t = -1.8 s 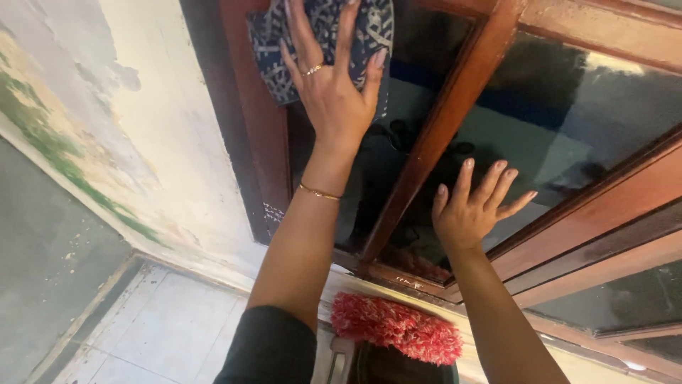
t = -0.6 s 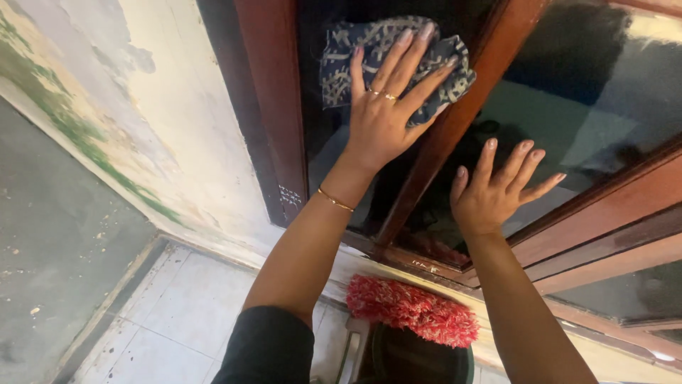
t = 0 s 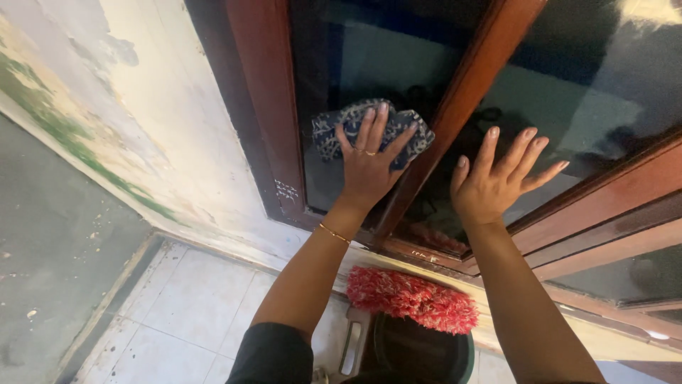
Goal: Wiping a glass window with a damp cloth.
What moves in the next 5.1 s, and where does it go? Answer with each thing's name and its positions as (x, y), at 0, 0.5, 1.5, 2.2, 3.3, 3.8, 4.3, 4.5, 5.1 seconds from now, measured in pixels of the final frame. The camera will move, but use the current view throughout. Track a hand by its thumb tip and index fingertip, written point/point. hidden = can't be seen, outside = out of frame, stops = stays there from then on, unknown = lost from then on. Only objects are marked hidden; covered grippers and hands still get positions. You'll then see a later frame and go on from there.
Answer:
blue patterned cloth: (371, 132) (389, 42) (334, 100) (343, 166) (415, 107) (477, 156) (569, 67) (500, 165) (460, 206)
left hand: (416, 158)/(412, 126) (475, 25)/outside (390, 115)/(369, 79) (382, 180)/(373, 156) (463, 136)/(459, 96) (481, 190)/(491, 143) (485, 99)/(487, 53) (479, 99)/(485, 56) (481, 98)/(482, 61)
right hand: (465, 158)/(494, 128) (462, 158)/(488, 128) (462, 157)/(488, 131) (460, 163)/(484, 131) (460, 164)/(482, 136) (484, 191)/(493, 160) (519, 101)/(557, 50) (478, 178)/(481, 164) (449, 211)/(434, 199)

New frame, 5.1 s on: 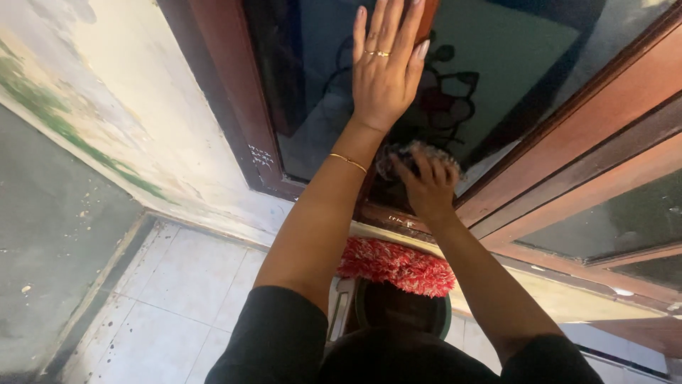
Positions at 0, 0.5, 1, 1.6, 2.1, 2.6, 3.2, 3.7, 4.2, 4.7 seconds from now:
blue patterned cloth: (420, 163) (402, 187) (394, 190) outside outside outside outside outside outside outside
left hand: (422, 42)/outside (425, 43)/(418, 4) (423, 44)/(416, 2) (418, 48)/(418, 2) (417, 50)/(417, 4) (417, 52)/(417, 6) (417, 54)/(417, 11) (414, 53)/(413, 8) (417, 59)/(414, 18) (420, 58)/(417, 15)
right hand: (410, 170)/(394, 157) (399, 200)/(382, 180) (397, 205)/(381, 180) (555, 53)/outside (530, 0)/outside outside outside outside outside outside

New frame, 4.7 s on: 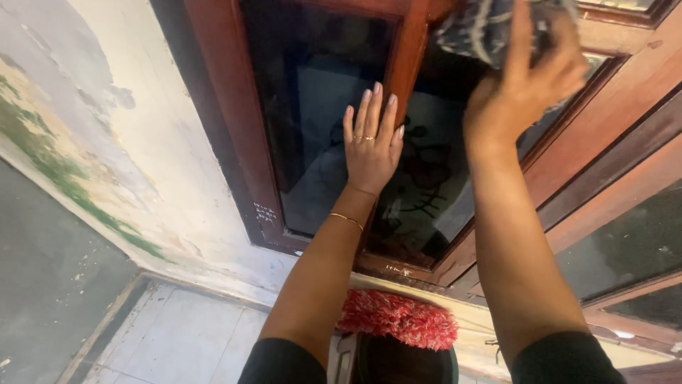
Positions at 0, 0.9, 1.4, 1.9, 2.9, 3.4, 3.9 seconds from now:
blue patterned cloth: (507, 32) (587, 53) (607, 53) (593, 85) (567, 121) (546, 134) (535, 138)
left hand: (400, 125)/(394, 95) (401, 123)/(389, 94) (399, 125)/(388, 97) (399, 127)/(388, 99) (393, 127)/(380, 101) stops
right hand: (502, 56)/(495, 1) (579, 105)/(594, 28) (602, 100)/(651, 32) (594, 128)/(618, 68) (561, 138)/(567, 92) (539, 149)/(542, 108) (518, 157)/(526, 115)

